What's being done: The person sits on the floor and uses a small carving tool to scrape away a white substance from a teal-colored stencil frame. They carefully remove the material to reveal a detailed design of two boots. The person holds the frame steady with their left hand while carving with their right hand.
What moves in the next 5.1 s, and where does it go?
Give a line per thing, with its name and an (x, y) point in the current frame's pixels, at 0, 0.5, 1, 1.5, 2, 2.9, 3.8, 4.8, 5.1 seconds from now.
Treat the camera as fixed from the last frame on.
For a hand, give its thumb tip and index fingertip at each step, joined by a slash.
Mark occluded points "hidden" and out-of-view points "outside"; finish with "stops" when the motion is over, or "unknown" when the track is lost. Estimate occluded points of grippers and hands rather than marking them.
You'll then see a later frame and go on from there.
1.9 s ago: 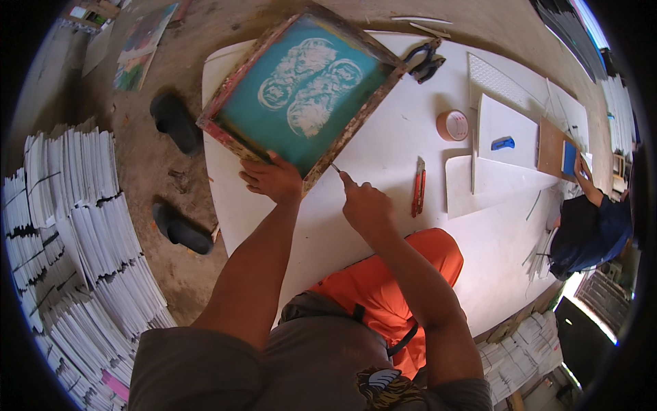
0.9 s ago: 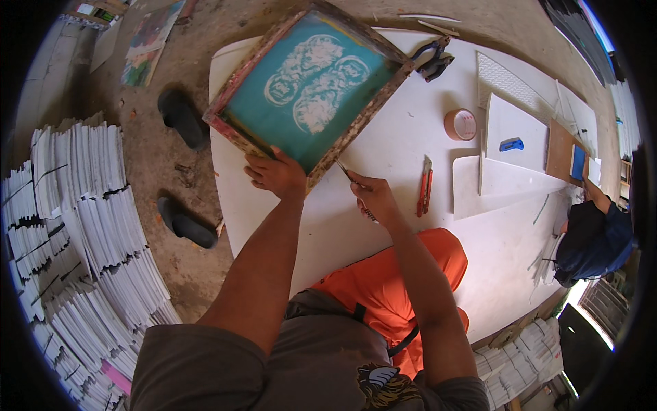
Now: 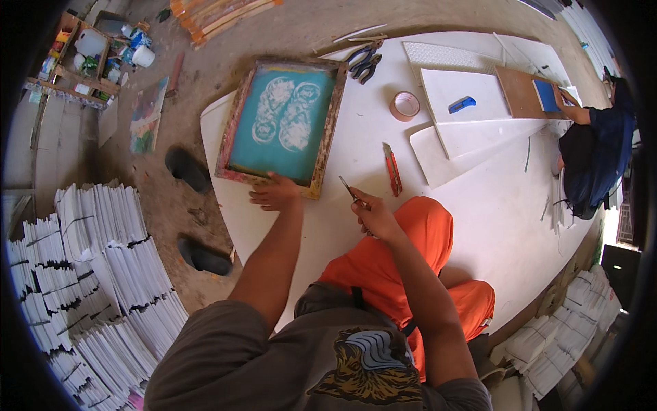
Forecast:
small carving tool with red and black handle: (355, 198) (336, 183) (335, 181) (337, 181) (336, 180) (337, 183) (351, 182) (339, 176) (339, 177)
left hand: (270, 170)/(249, 183) (254, 162)/(236, 170) (254, 163)/(238, 168) (255, 163)/(239, 168) (254, 164)/(239, 168) (256, 163)/(243, 168) stops
right hand: (351, 206)/(350, 188) (343, 195)/(338, 182) (345, 192)/(339, 180) (346, 192)/(340, 181) (346, 190)/(339, 179) (345, 189)/(337, 179) (349, 184)/(345, 177) (352, 188)/(345, 175) (351, 189)/(342, 177)

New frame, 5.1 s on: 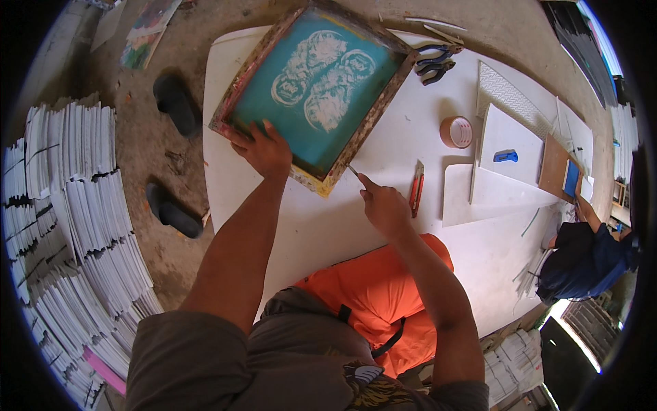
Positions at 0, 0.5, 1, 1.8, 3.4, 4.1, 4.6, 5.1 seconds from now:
small carving tool with red and black handle: (357, 175) (358, 172) (358, 174) (357, 173) (350, 190) (352, 186) stops
right hand: (365, 193)/(360, 176) (371, 192)/(367, 174) (367, 193)/(364, 175) (367, 192)/(363, 174) (354, 206)/(352, 188) (359, 204)/(357, 187) (360, 203)/(357, 186) (362, 198)/(356, 181)

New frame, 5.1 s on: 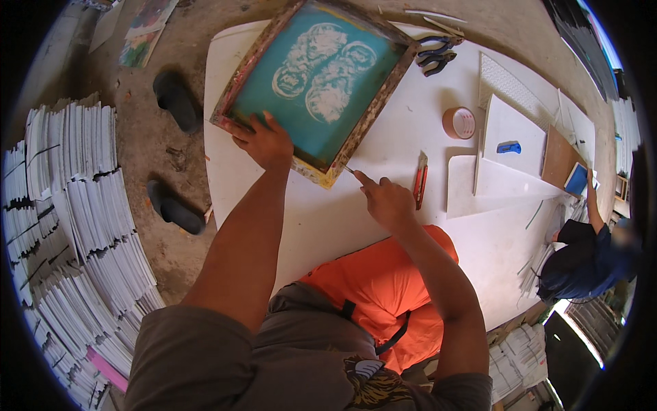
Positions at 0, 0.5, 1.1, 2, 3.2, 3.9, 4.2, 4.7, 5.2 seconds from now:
small carving tool with red and black handle: (354, 174) (355, 174) (354, 174) (362, 187) (348, 180) (362, 201) (354, 181) (351, 183) (352, 188)
right hand: (366, 190)/(359, 173) (367, 193)/(360, 175) (366, 192)/(360, 174) (364, 192)/(359, 180) (356, 195)/(349, 177) (357, 188)/(347, 183) (362, 197)/(358, 180) (363, 200)/(355, 182) (358, 198)/(351, 183)

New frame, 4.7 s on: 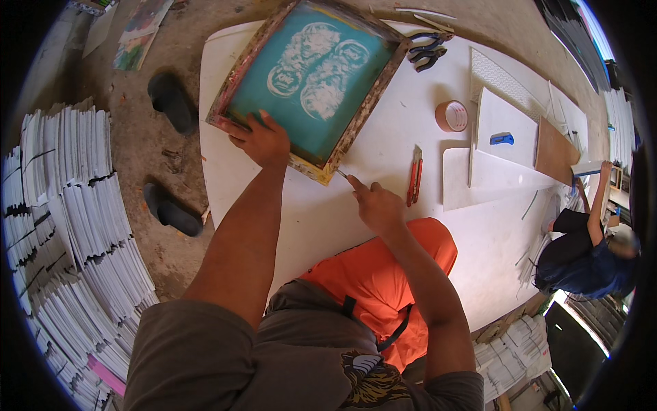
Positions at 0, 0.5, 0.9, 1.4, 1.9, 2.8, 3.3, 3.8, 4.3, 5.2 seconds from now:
small carving tool with red and black handle: (348, 179) (349, 184) (347, 179) (346, 183) (365, 192) (330, 149) (344, 139) (357, 139) (360, 160) (365, 151)
left hand: (264, 113)/(248, 114) (265, 113)/(247, 114) (264, 113)/(247, 115) (265, 112)/(247, 114) (259, 108)/(244, 108) (287, 143)/(263, 125) (291, 149)/(265, 130) (304, 155)/(280, 133) (306, 168)/(283, 145) (300, 160)/(276, 139)
right hand: (360, 196)/(352, 178) (355, 194)/(348, 179) (359, 198)/(354, 179) (353, 199)/(348, 182) (361, 200)/(364, 179) (336, 169)/(335, 146) (352, 154)/(347, 135) (356, 150)/(353, 129) (353, 171)/(356, 145) (356, 153)/(359, 161)

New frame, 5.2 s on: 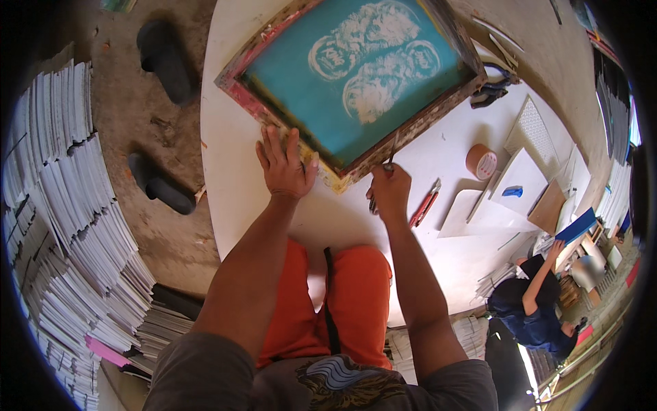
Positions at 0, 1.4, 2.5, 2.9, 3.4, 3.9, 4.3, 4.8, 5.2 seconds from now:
wooden stencil frame with teal screen: (358, 71) (355, 74) (355, 75) (355, 76) (356, 74) (358, 68) (355, 70) (336, 82) (335, 81)
small carving tool with red and black handle: (387, 169) (359, 193) (361, 185) (365, 192) (369, 200) (368, 202) (374, 207) (393, 201) (396, 198)
left hand: (316, 157)/(293, 128) (318, 98)/(297, 82) (307, 83)/(290, 63) (305, 83)/(287, 64) (303, 82)/(285, 66) (300, 80)/(286, 70) (303, 153)/(291, 120) (349, 177)/(320, 156) (354, 174)/(321, 159)
right hand: (377, 168)/(377, 176) (365, 210)/(363, 192) (366, 204)/(364, 185) (367, 199)/(363, 182) (368, 196)/(361, 180) (367, 198)/(360, 178) (372, 201)/(365, 183) (386, 211)/(395, 192) (391, 208)/(402, 190)

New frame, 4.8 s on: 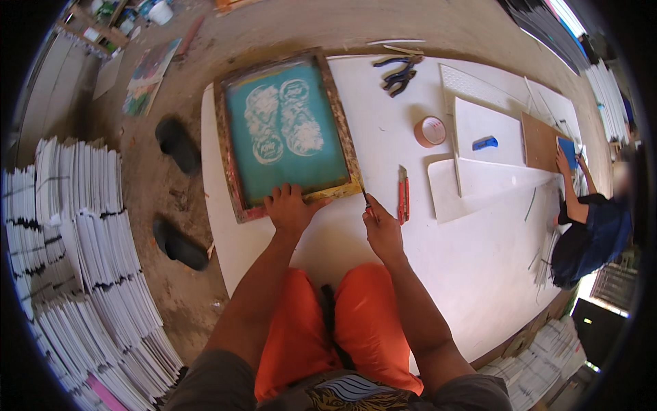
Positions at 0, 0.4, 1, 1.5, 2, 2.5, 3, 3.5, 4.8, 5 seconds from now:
small carving tool with red and black handle: (369, 206) (371, 202) (366, 193) (363, 194) (359, 192) (358, 200) (359, 195) (362, 193) (362, 197) (357, 214)
left hand: (325, 203)/(296, 194) (328, 199)/(297, 195) (313, 168)/(297, 162) (314, 174)/(303, 160) stops
right hand: (365, 215)/(368, 197) (370, 213)/(373, 194) (366, 209)/(369, 192) (359, 203)/(365, 188) (354, 208)/(360, 194) (356, 205)/(359, 194) (356, 208)/(363, 193) (359, 207)/(366, 193) stops

